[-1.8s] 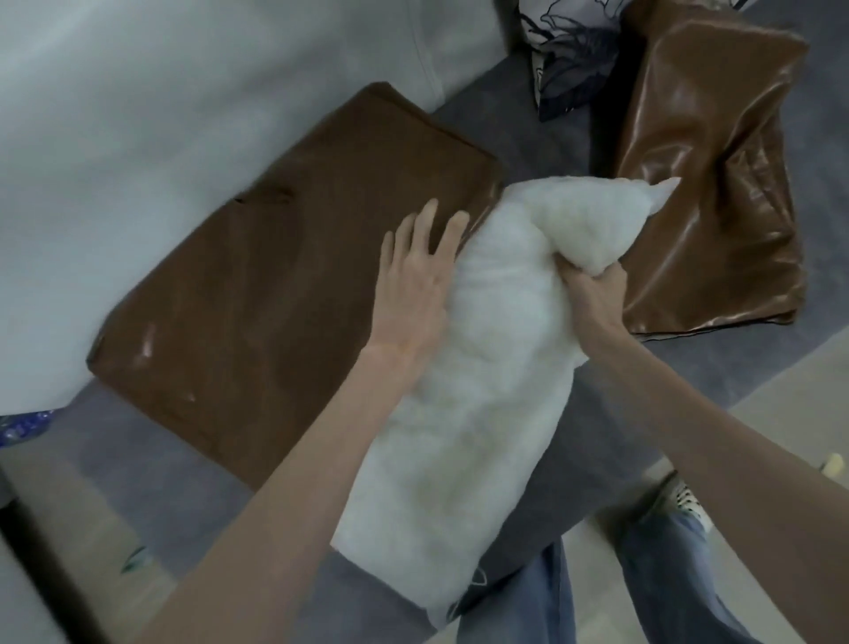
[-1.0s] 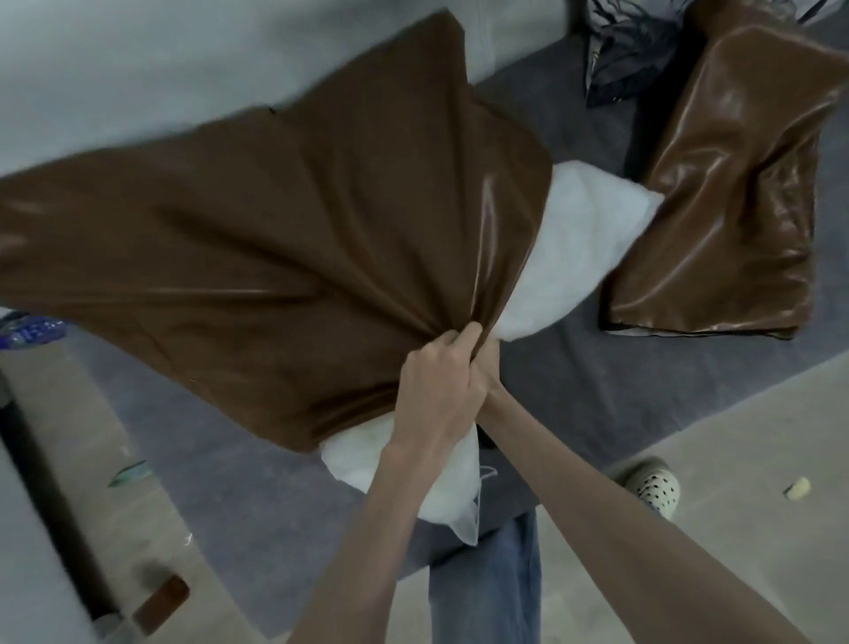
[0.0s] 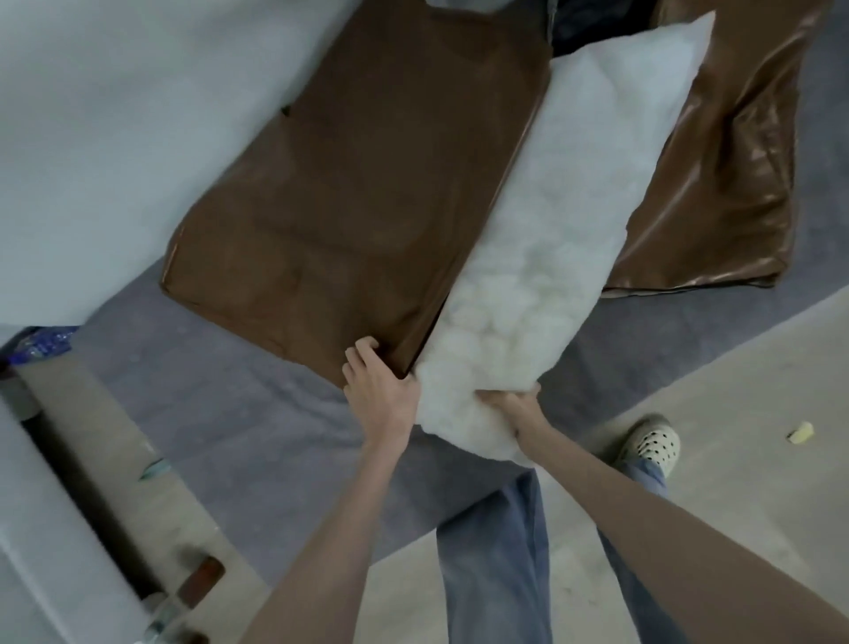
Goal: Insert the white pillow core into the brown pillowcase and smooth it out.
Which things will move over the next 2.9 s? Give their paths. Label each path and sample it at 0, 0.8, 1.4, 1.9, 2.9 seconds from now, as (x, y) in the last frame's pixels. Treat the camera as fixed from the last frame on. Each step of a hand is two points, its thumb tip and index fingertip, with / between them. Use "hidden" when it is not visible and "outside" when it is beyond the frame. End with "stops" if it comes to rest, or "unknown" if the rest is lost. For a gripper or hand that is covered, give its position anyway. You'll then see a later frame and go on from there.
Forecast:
white pillow core: (550, 239) (536, 199) (512, 239) (468, 250) (345, 327)
brown leather pillowcase: (365, 193) (324, 218) (308, 200) (237, 146) (429, 248)
left hand: (405, 378)/(381, 349) (420, 403)/(410, 372) (434, 221)/(419, 202) (436, 155)/(430, 203) (232, 358)/(246, 359)
right hand: (472, 387)/(515, 369) (458, 346)/(462, 340) (518, 252)/(545, 244) (447, 243)/(452, 236) (485, 264)/(481, 235)

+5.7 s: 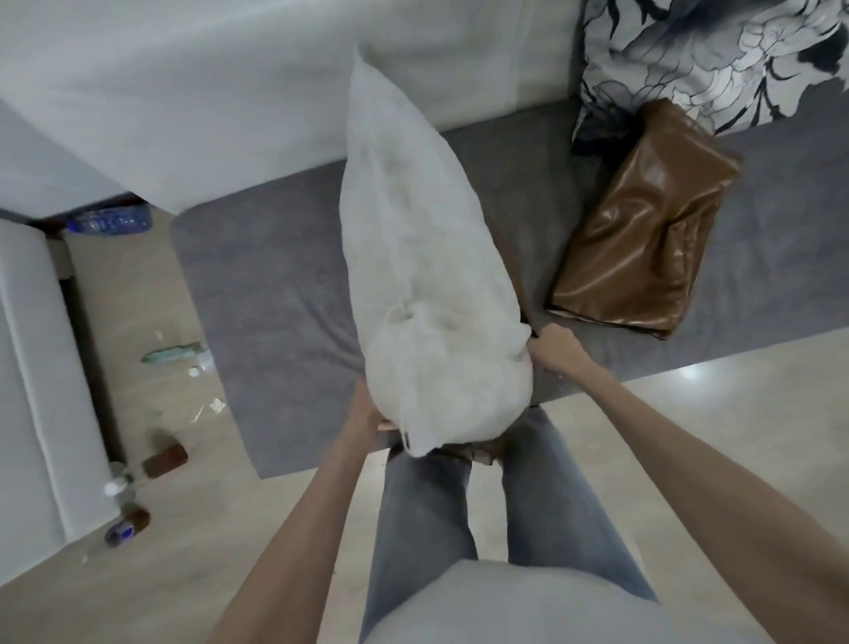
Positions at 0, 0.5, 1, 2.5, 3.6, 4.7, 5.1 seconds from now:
white pillow core: hidden (437, 325) (455, 311) (493, 340) (413, 342) (423, 238) (416, 246)
brown leather pillowcase: hidden (523, 468) (496, 456) (447, 486) (364, 288) (337, 234) (328, 230)

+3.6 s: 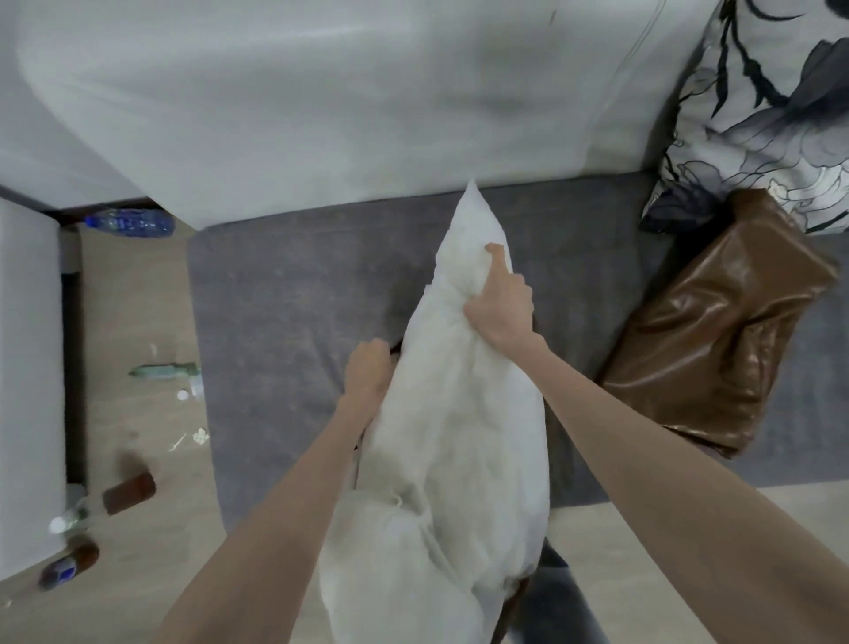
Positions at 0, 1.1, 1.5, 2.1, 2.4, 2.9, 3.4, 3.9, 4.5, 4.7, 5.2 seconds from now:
white pillow core: (451, 438) (496, 326) (489, 337) (474, 326) (500, 315) (451, 318) (459, 312) (480, 317) (464, 318) (470, 324) (487, 291)
brown leather pillowcase: (395, 352) (383, 299) (375, 296) (370, 322) (410, 196) (351, 189) (359, 195) (379, 209) (530, 241) (586, 271) (608, 265)
left hand: (393, 355)/(382, 367) (429, 124)/(448, 80) (417, 137)/(419, 135) (408, 162)/(416, 115) (403, 235)/(406, 182) (362, 258)/(355, 261) (341, 270)/(350, 270) (344, 289)/(360, 277) (349, 324)/(344, 357) (334, 306)/(339, 339) (348, 247)/(339, 289)
right hand: (479, 302)/(491, 245) (532, 313)/(531, 237) (433, 226)/(474, 187) (436, 177)/(456, 140) (514, 183)/(525, 180) (464, 200)/(475, 197) (459, 166)/(467, 142) (534, 240)/(522, 235) (561, 280)/(567, 297) (596, 272)/(599, 287) (628, 261)/(637, 274)

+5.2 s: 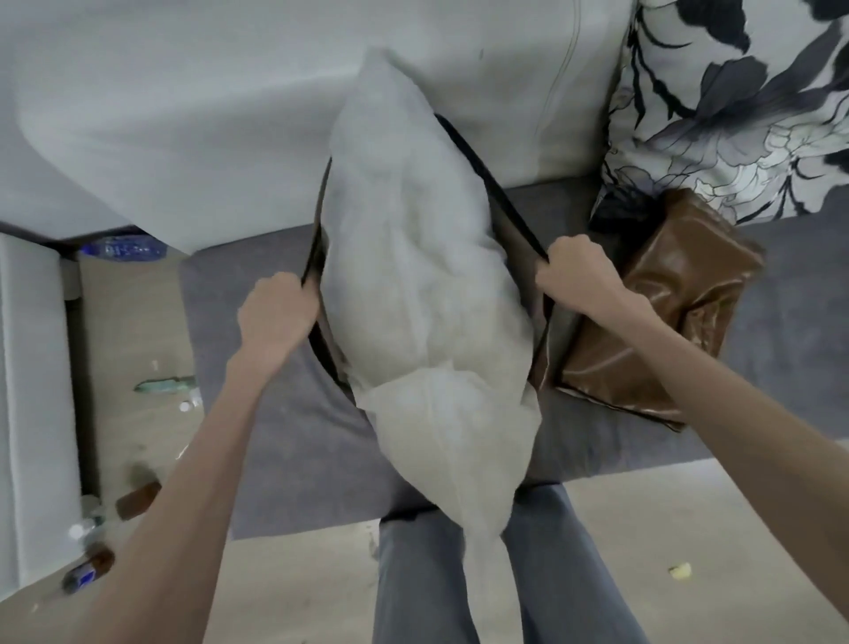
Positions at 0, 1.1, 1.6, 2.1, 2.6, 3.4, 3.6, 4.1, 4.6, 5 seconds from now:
white pillow core: (424, 299) (422, 324) (447, 368) (438, 393) (450, 421) (440, 461) (425, 460) (404, 461) (390, 467) (395, 449)
brown leather pillowcase: (520, 272) (514, 314) (523, 362) (518, 377) (477, 572) (414, 524) (399, 523) (494, 449) (391, 532) (381, 525)
left hand: (305, 271)/(303, 304) (345, 395)/(352, 424) (393, 470)/(389, 505) (387, 503)/(391, 520) (417, 499)/(397, 506) (470, 589)/(395, 565) (466, 586)/(441, 587) (471, 592)/(471, 589) (463, 612)/(421, 590) (466, 631)/(426, 600)
right hand: (541, 266)/(549, 277) (548, 365)/(553, 373) (547, 465)/(561, 484) (544, 485)/(557, 503) (561, 537)/(566, 557) (524, 527)/(503, 515) (507, 548)/(477, 518) (463, 584)/(471, 582) (456, 557)/(459, 560) (456, 595)/(464, 609)

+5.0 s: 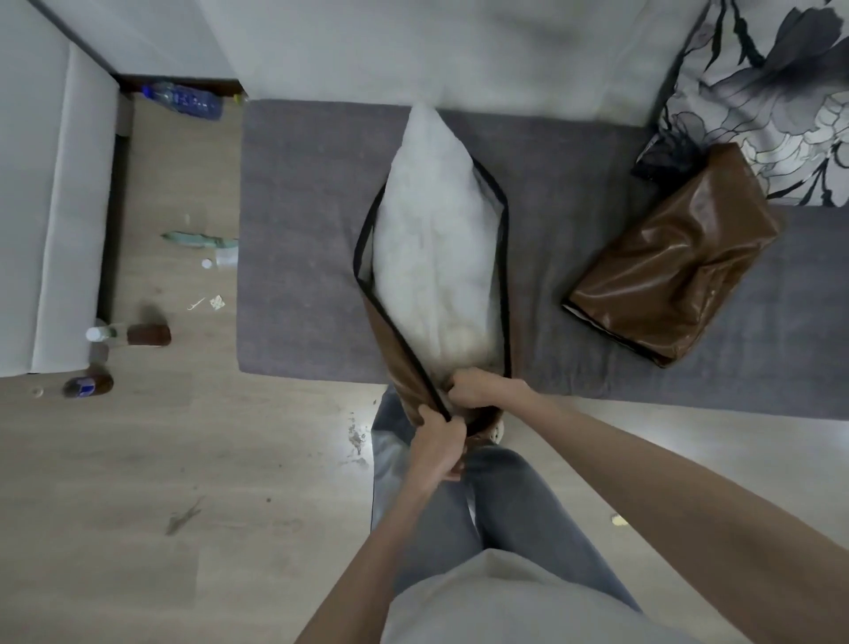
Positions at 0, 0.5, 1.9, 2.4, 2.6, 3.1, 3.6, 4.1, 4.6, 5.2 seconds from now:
white pillow core: (435, 259) (437, 279) (561, 187) (586, 75) (586, 75) (602, 63) (620, 51) (486, 147) (485, 123) (500, 105)
brown leather pillowcase: (395, 345) (415, 396) (481, 150) (487, 193) (487, 193) (483, 212) (533, 114) (466, 233) (439, 193) (477, 189)
left hand: (458, 420)/(423, 405) (360, 254)/(331, 236) outside (455, 179)/(448, 161) (409, 226)/(395, 216) (407, 211)/(409, 227) (448, 134)/(441, 142) (453, 97)/(431, 99) (433, 41)/(418, 76) outside/(449, 41)
right hand: (455, 395)/(458, 411) (492, 268)/(514, 242) (491, 47)/(483, 49) (567, 186)/(568, 173) (549, 166)/(546, 150) (545, 163)/(551, 179) (585, 63)/(593, 92) (564, 135)/(592, 103) (560, 103)/(561, 126) (599, 11)/(601, 26)

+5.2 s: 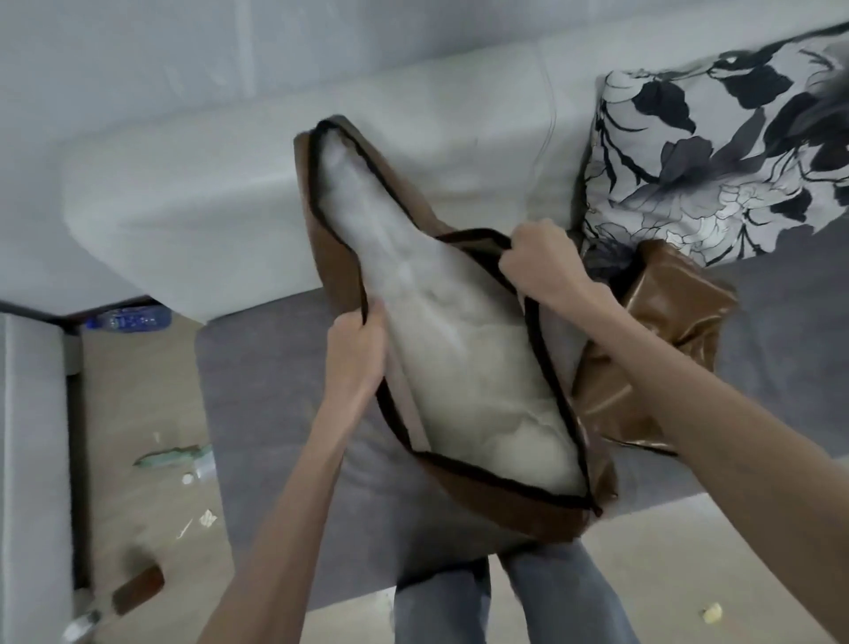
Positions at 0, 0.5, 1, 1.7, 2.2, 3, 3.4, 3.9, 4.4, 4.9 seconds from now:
white pillow core: (451, 345) (440, 497) hidden hidden hidden (438, 460) (486, 457) (529, 463) (538, 457) (549, 448)
brown leather pillowcase: (464, 485) (442, 389) (441, 399) (441, 399) (446, 427) (468, 437) (443, 402) (473, 383) (486, 389) (485, 370)
left hand: (369, 300)/(387, 340) (411, 487)/(418, 481) (400, 369)/(395, 340) (458, 437)/(440, 413) (500, 536)/(502, 542) (538, 429)/(525, 404) (424, 472)/(414, 452) (433, 475)/(391, 441) (400, 469)/(397, 475) (383, 409)/(379, 417)
right hand: (517, 262)/(522, 267) (477, 483)/(475, 479) (470, 359)/(462, 329) (489, 389)/(484, 361) (562, 518)/(560, 484) (525, 467)/(535, 405) (564, 402)/(548, 387) (585, 419)/(566, 392) (471, 530)/(461, 526) (437, 434)/(433, 428)

